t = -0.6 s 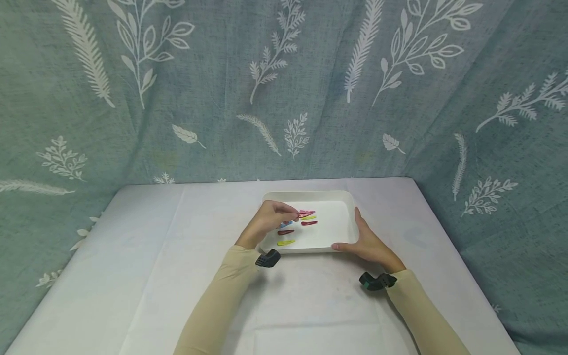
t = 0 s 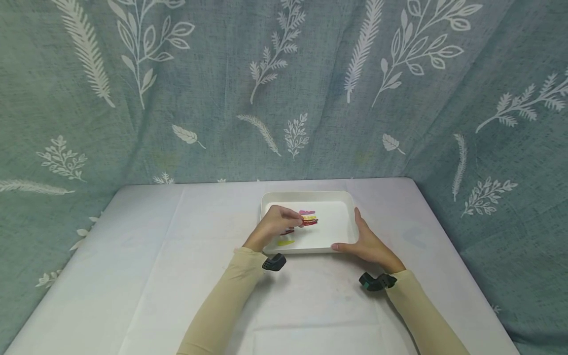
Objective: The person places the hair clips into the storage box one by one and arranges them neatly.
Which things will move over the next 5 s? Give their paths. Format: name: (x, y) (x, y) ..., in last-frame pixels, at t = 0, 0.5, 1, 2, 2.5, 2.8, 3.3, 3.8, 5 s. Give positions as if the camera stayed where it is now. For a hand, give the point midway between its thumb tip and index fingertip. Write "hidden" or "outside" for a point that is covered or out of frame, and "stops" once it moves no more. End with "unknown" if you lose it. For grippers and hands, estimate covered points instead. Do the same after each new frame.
left hand: (292, 220) (293, 226) (292, 227) (292, 229) (292, 229) (291, 229) (288, 225) (280, 219) (230, 219)

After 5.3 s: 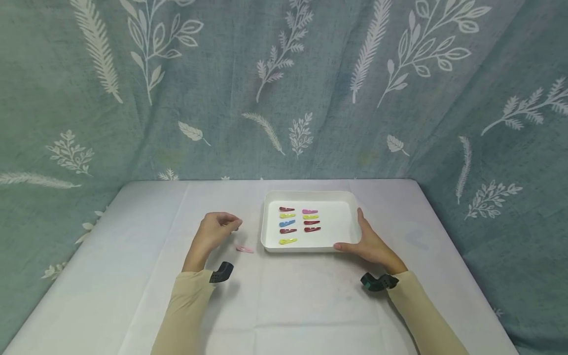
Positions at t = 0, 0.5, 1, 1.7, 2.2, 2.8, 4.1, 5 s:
light pink hair clip: (244, 249) (244, 249) (244, 249) (245, 250) (246, 249) (247, 244) (253, 226) (276, 219)
left hand: (231, 221) (227, 232) (226, 238) (228, 248) (229, 248) (231, 242) (235, 227) (256, 222)

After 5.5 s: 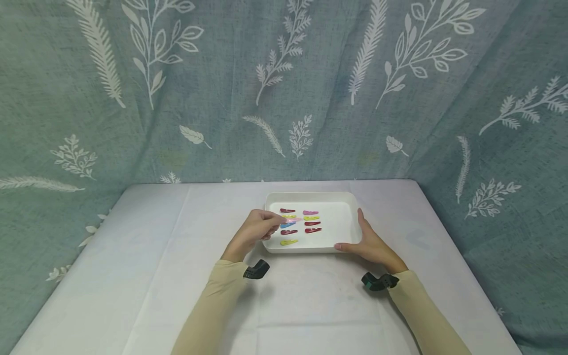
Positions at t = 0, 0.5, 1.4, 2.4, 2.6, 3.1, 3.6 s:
light pink hair clip: (292, 221) (305, 223) (313, 231) (313, 239) stops
left hand: (274, 224) (286, 226) (294, 232) (295, 240) stops

